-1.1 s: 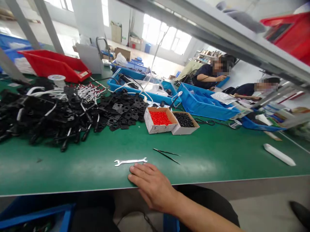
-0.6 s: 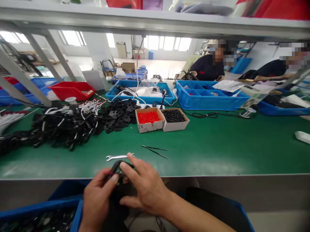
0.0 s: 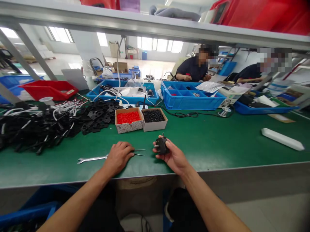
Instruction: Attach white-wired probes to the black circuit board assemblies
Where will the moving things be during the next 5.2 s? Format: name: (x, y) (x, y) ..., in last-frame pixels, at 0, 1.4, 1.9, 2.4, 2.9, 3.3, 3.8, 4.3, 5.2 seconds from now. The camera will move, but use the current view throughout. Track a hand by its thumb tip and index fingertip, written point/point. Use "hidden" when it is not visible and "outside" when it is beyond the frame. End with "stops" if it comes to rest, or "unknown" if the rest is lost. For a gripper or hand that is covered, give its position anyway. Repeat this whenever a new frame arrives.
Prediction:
black circuit board assembly: (161, 146) (158, 147) (156, 150) (155, 162) (150, 160) (149, 159) (147, 156) (141, 157) (144, 153)
black tweezers: (137, 152) hidden hidden (142, 169) (144, 153) (137, 169) (134, 163) (129, 162) (106, 151)
right hand: (166, 142)/(160, 137) (160, 144)/(159, 142) (154, 159)/(159, 138) (157, 178)/(149, 153) (148, 153)/(148, 146) (150, 169)/(148, 147) (144, 161)/(145, 147) (139, 158)/(140, 148) (145, 146)/(145, 143)

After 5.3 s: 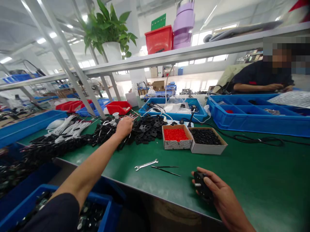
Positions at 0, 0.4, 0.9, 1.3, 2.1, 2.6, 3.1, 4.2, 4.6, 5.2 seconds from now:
black circuit board assembly: (202, 184) (204, 185) (204, 185) (203, 184) (207, 178) (207, 178) (206, 179) (201, 180) (198, 180) (202, 177)
white-wired probe: hidden (124, 120) (126, 130) (136, 154) (152, 160) (153, 160) (153, 161) (160, 163) (162, 164) (158, 160)
left hand: (133, 123)/(134, 121) (125, 120)/(125, 121) (133, 129)/(136, 124) (157, 151)/(160, 149) (176, 162)/(178, 159) (177, 164)/(178, 164) (178, 165)/(178, 164) (185, 174)/(186, 176) (184, 173)/(182, 175) (187, 170)/(195, 169)
right hand: (204, 177)/(198, 170) (206, 176)/(200, 170) (208, 177)/(199, 170) (206, 177)/(199, 169) (214, 172)/(208, 165) (212, 171)/(207, 165) (212, 171)/(206, 165) (192, 181)/(195, 169) (191, 181)/(194, 170) (200, 173)/(197, 164)

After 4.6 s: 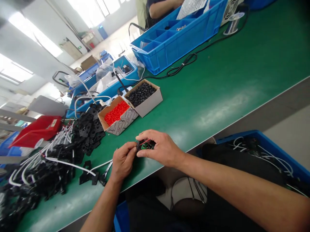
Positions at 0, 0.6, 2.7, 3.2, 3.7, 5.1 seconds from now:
black circuit board assembly: (145, 146) (147, 140) (144, 133) (145, 133) stops
white-wired probe: (107, 163) (95, 167) (140, 138) (138, 140) (142, 138) (113, 143)
left hand: (135, 148)/(138, 149) (133, 145)/(141, 136) (138, 134)/(139, 139) (136, 133)/(138, 138) (138, 134)/(142, 138) (100, 167)/(100, 167)
right hand: (138, 154)/(137, 139) (141, 139)/(140, 130) (140, 135)/(141, 127) unknown

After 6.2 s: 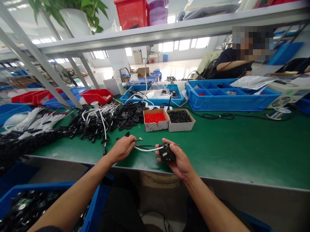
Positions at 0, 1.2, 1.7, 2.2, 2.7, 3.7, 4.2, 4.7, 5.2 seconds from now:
black circuit board assembly: (167, 153) (163, 157) (163, 155) (165, 161) (167, 160) (166, 165) (167, 163) (165, 159) (166, 162)
small silver wrench: (133, 142) (149, 154) (148, 152) (149, 156) (153, 156) (152, 157) (150, 155) (157, 157) (156, 155)
white-wired probe: (147, 150) (142, 174) (153, 163) (153, 156) (155, 162) (154, 168) (155, 170) (156, 165) (156, 166)
left hand: (134, 142)/(135, 144) (153, 157)/(149, 164) (147, 155)/(149, 155) (150, 165)/(156, 158) (152, 157)/(152, 163) (152, 159)/(146, 162) (148, 155)/(146, 163) (157, 159)/(156, 168) (155, 158)/(151, 167)
right hand: (170, 144)/(162, 140) (165, 149)/(157, 145) (160, 153)/(159, 147) (164, 150)/(159, 150) (168, 148)/(161, 145) (162, 155)/(155, 153) (167, 151)/(159, 148) (169, 150)/(161, 145) (168, 152)/(158, 147)

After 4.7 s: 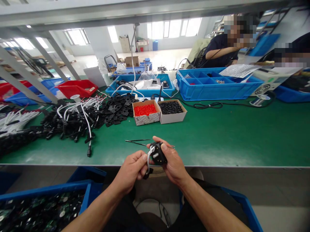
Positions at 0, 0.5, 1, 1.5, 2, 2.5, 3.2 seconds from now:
black circuit board assembly: (158, 153) (159, 156) (158, 165) (159, 156) (156, 157) (162, 155) (189, 188)
small silver wrench: (147, 155) (146, 153) (142, 158) (146, 155) (147, 156) (141, 154) (153, 161)
white-wired probe: (148, 160) (148, 162) (146, 169) (147, 161) (150, 176) (144, 162) (162, 184)
left hand: (148, 155)/(149, 164) (147, 154)/(143, 163) (138, 156)/(134, 156) (148, 154)/(146, 164) (149, 157)/(147, 167) (141, 152)/(140, 158) (158, 184)/(159, 190)
right hand: (162, 144)/(153, 139) (161, 146)/(150, 141) (154, 153)/(146, 154) (161, 144)/(151, 142) (159, 149)/(150, 143) (158, 149)/(150, 142) (177, 194)/(173, 169)

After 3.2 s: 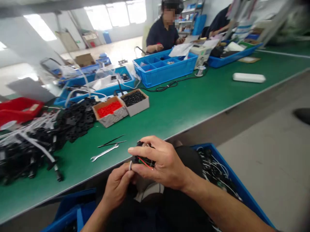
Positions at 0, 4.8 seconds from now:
right hand: (133, 168)/(130, 150) (132, 141)/(131, 144)

